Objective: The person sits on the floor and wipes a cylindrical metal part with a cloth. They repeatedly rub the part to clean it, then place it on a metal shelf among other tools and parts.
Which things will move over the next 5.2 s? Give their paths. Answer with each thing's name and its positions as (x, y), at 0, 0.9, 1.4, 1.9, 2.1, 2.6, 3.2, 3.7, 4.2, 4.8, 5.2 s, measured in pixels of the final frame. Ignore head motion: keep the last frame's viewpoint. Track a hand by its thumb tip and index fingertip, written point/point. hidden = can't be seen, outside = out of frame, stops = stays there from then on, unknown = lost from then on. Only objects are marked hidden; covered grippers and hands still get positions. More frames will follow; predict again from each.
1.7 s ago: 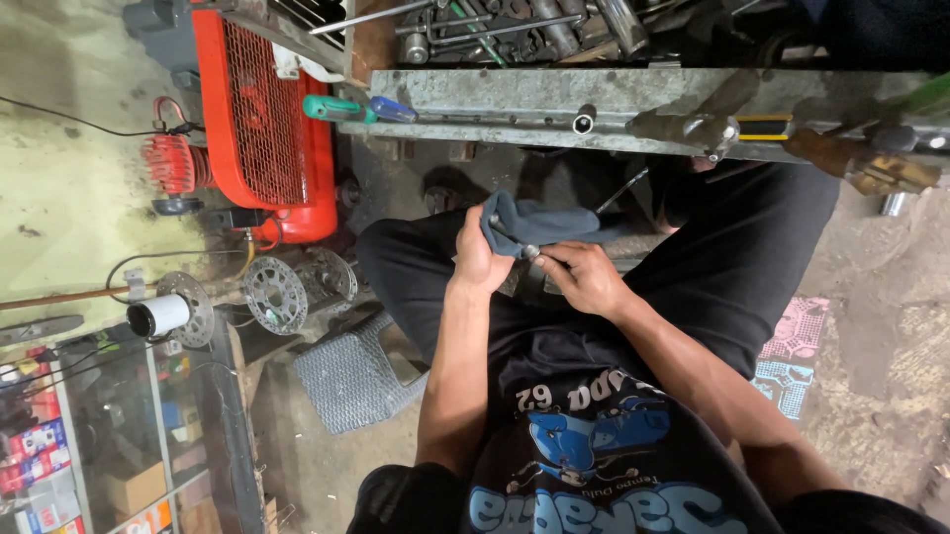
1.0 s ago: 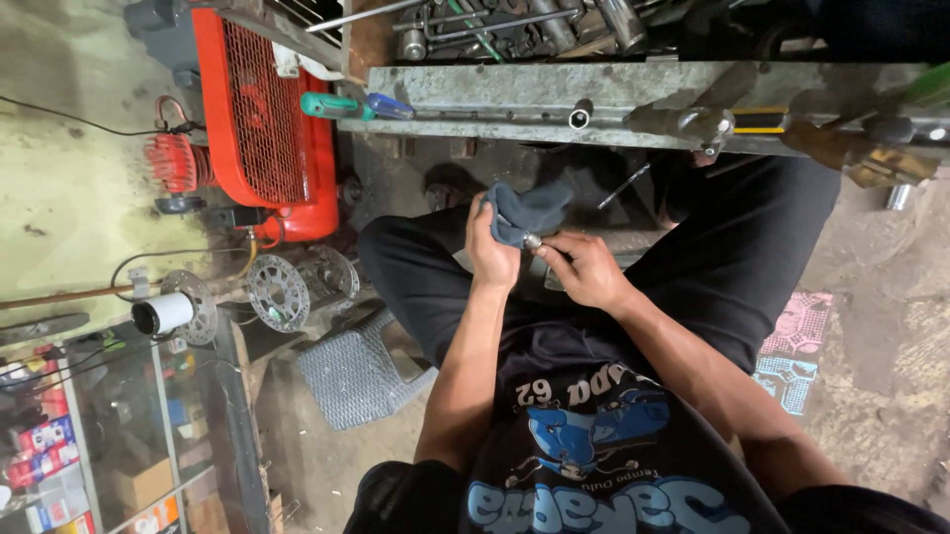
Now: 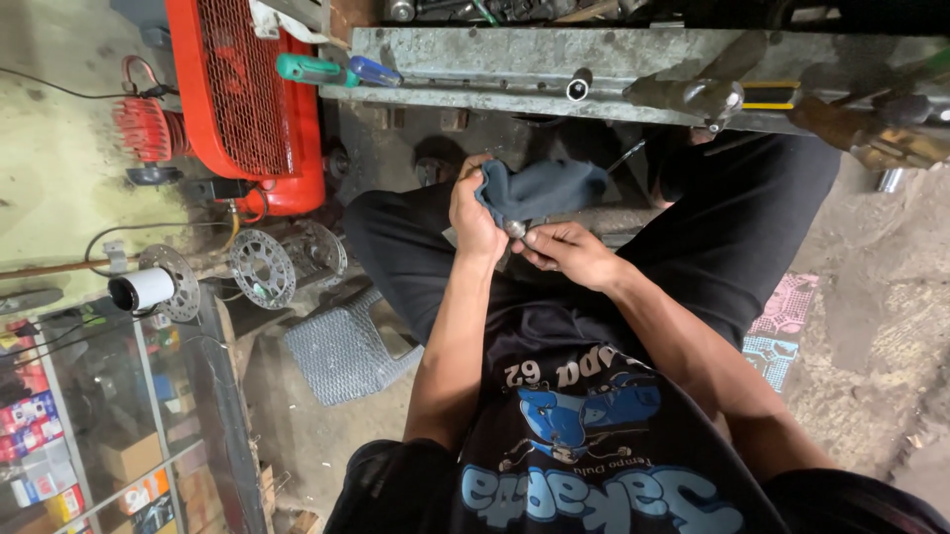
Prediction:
blue-grey cloth: (534, 190) (531, 181) (530, 193) (498, 179) (507, 182) (523, 196) (514, 186) (524, 176) (521, 178) (503, 183) (491, 189)
cylindrical metal tool: (515, 228) (506, 204) (521, 228) (514, 195) (513, 198) (518, 223) (522, 197) (513, 198) (515, 195) (510, 213) (511, 205)
left hand: (473, 171)/(490, 159) (473, 169)/(499, 162) (488, 174)/(512, 187) (451, 166)/(498, 151) (463, 169)/(490, 152) (484, 173)/(499, 173) (489, 182)/(503, 159) (494, 186)/(482, 140) (499, 183)/(476, 139) (478, 183)/(470, 157) (447, 182)/(471, 158)
right hand: (533, 235)/(519, 250) (531, 230)/(532, 220) (526, 244)/(524, 235) (532, 233)/(530, 224) (532, 235)/(531, 226) (530, 243)/(529, 234) (534, 236)/(533, 235) (537, 233)/(522, 243) (533, 231)/(535, 224) (522, 242)/(528, 231) (526, 239)/(525, 231)

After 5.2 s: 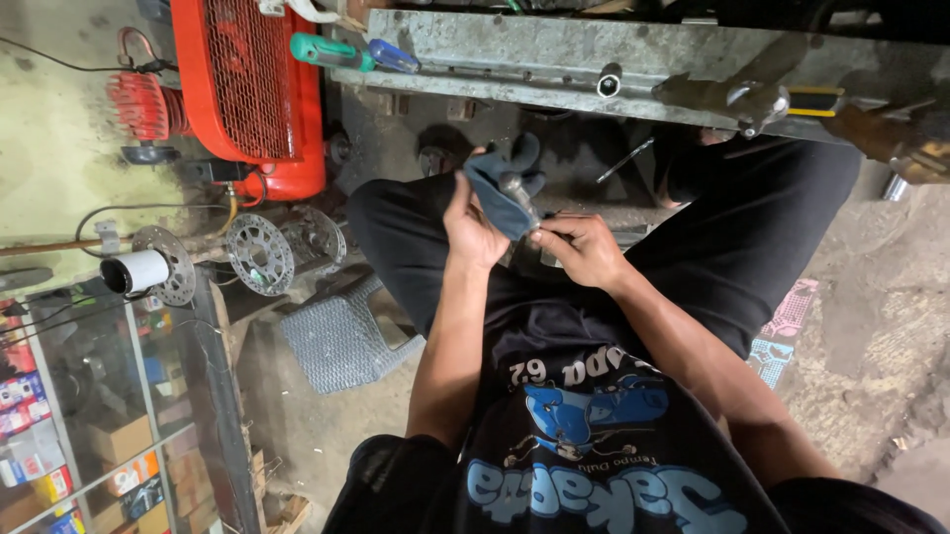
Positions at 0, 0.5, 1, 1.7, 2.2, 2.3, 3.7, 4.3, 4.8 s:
blue-grey cloth: (502, 185) (535, 197) (518, 187) stops
cylindrical metal tool: (521, 202) (523, 171) (523, 226) (518, 216) (514, 218) (521, 214) (523, 223) (524, 218) (529, 218)
left hand: (458, 175)/(482, 153) (528, 201)/(542, 203) (486, 170)/(505, 167) (482, 161)/(509, 161) (476, 162)/(501, 159) (478, 171)/(499, 168) (474, 176)/(498, 176) stops
right hand: (535, 237)/(534, 230) (541, 230)/(542, 236) (539, 241)/(529, 256) (536, 240)/(528, 249) (535, 238)/(530, 241) (536, 236)/(531, 239) (531, 243)/(527, 242) (537, 235)/(537, 227) (540, 233)/(542, 225)

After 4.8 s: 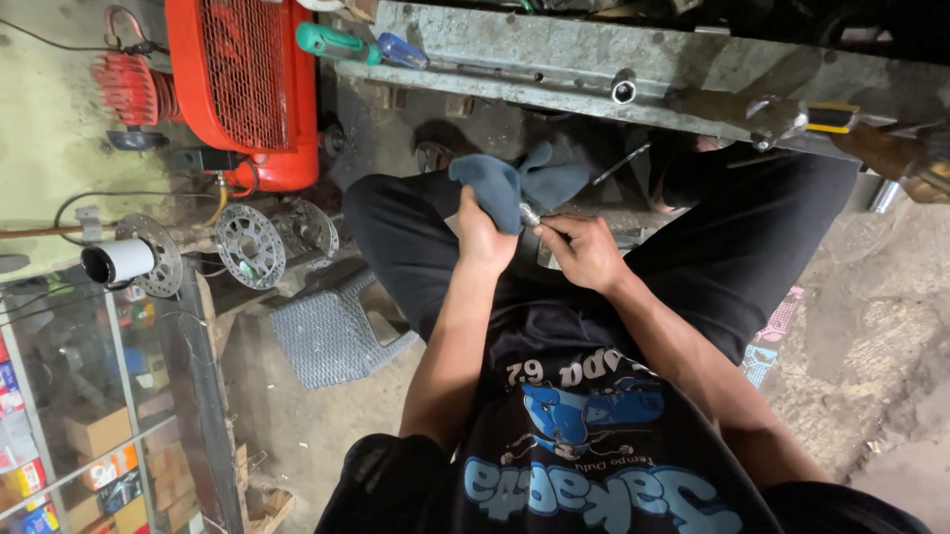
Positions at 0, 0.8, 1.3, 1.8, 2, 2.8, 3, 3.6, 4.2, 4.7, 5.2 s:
blue-grey cloth: (514, 184) (537, 183) (534, 178) (534, 177) (548, 176) (546, 199) (554, 224) (588, 229) (512, 171) (506, 165) (476, 165)
cylindrical metal tool: (528, 217) (541, 218) (537, 216) (554, 212) (559, 207) (577, 184) (597, 194) (618, 227) (639, 179) (592, 153) (557, 152)
left hand: (477, 176)/(493, 178) (508, 179)/(521, 174) (512, 169)/(526, 171) (515, 169)/(522, 161) (530, 173)/(540, 166) (541, 215)/(537, 188) (556, 232)/(547, 213) (573, 231)/(574, 226) (492, 177)/(504, 183) (507, 185)/(510, 171) (486, 177)/(486, 168)
right hand: (538, 231)/(540, 223) (543, 226)/(540, 240) (538, 226)/(535, 224) (548, 221)/(557, 210) (559, 218)/(566, 210) (589, 199)/(589, 185) (576, 207)/(590, 219) (596, 224)/(597, 227) (651, 168)/(655, 206) (562, 164)/(579, 192) (517, 153)/(549, 177)

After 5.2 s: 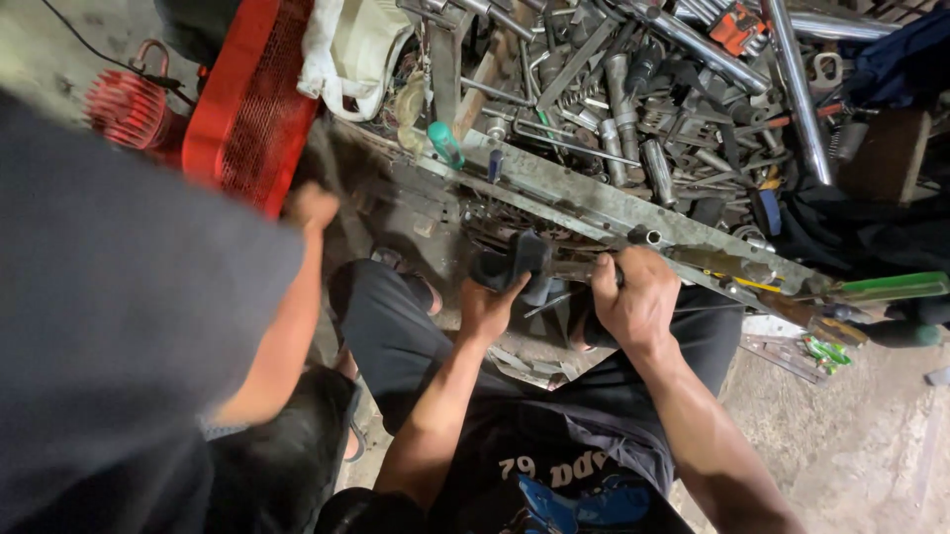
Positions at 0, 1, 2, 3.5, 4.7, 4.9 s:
blue-grey cloth: (514, 264) (504, 289) (504, 282) (513, 273) (506, 271) (506, 261)
cylindrical metal tool: (576, 268) (532, 178) (521, 177) (540, 180) stops
black and blue handled driver: (644, 70) (644, 70) (644, 70) (644, 70) (651, 69) (686, 16)
left hand: (523, 274)/(519, 268) (500, 276)/(487, 292) (498, 274)/(493, 277) (501, 259)/(502, 253) (520, 279)/(506, 264) (515, 274)/(511, 268)
right hand: (603, 255)/(622, 277) (511, 184)/(551, 177) (514, 206)/(532, 173) (686, 123)/(699, 107) (676, 59)/(692, 69) (721, 25)/(700, 36)

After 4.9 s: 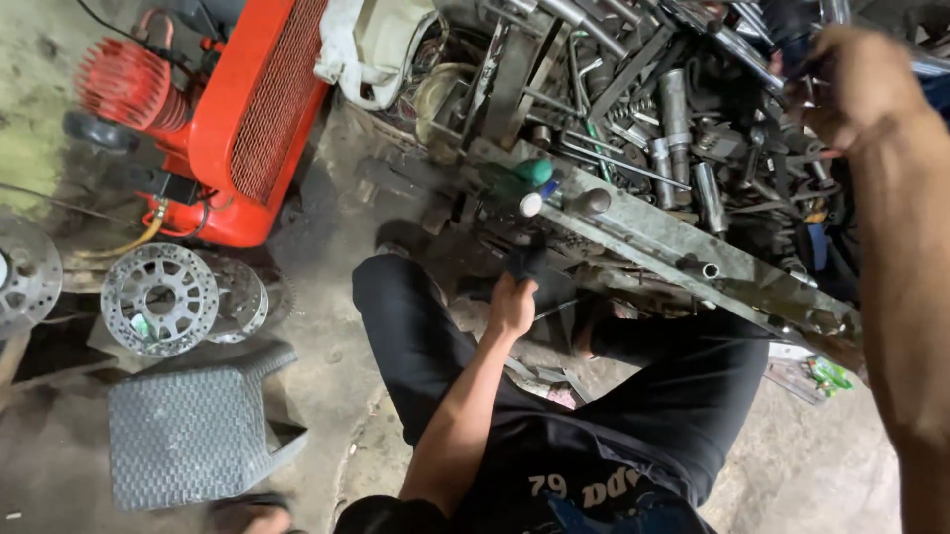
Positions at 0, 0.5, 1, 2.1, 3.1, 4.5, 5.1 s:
blue-grey cloth: (525, 264) (545, 282) (552, 306) (552, 311) (565, 321) (552, 314) (537, 323)
black and blue handled driver: (791, 37) (681, 233) (606, 292) (579, 293) (575, 299) (588, 306) (586, 311)
left hand: (535, 280)/(529, 272) (534, 296)/(538, 293) (524, 280)/(564, 282) (566, 308)/(571, 307) (576, 322)/(591, 298) (564, 314)/(563, 305) (542, 292)/(557, 298)
right hand: (816, 50)/(787, 58) (669, 285)/(653, 237) (595, 325)/(596, 301) (587, 329)/(571, 341) (585, 338)/(573, 344) (580, 345)/(570, 355) (578, 344)/(576, 354)

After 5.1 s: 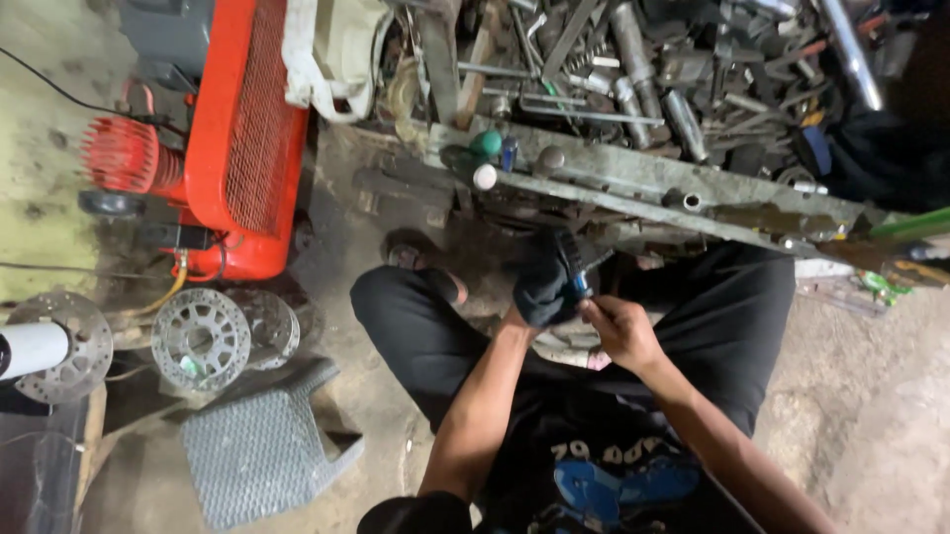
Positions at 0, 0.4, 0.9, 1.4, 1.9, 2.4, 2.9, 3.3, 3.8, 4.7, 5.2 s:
blue-grey cloth: (540, 291) (567, 273) (494, 235) (453, 201) (436, 190) (416, 206) (413, 193) (423, 186) (466, 257) (513, 276) (527, 272)
black and blue handled driver: (573, 267) (557, 277) hidden hidden hidden hidden hidden hidden hidden (534, 295) (537, 276)
green screwdriver with silver cap: (475, 171) (475, 171) (475, 171) (451, 136) (415, 96) (383, 115) (406, 107) (447, 136) (454, 129) stops
left hand: (538, 260)/(553, 262) (538, 251)/(563, 248) (488, 223)/(501, 218) (469, 197)/(469, 205) (443, 186)/(448, 197) (390, 186)/(415, 182) (403, 175)/(409, 161) (428, 181)/(428, 173) (448, 249)/(457, 241) (499, 256)/(517, 257) (514, 249)/(548, 247)
right hand: (583, 301)/(586, 311) (561, 315)/(561, 313) (551, 323)/(545, 321) (555, 326)/(549, 322) (554, 328)/(549, 323) (553, 330)/(549, 325) (551, 332)/(546, 327) (550, 331)/(546, 327) (554, 312)/(548, 316) (557, 322)/(554, 324) (561, 313)/(560, 324)

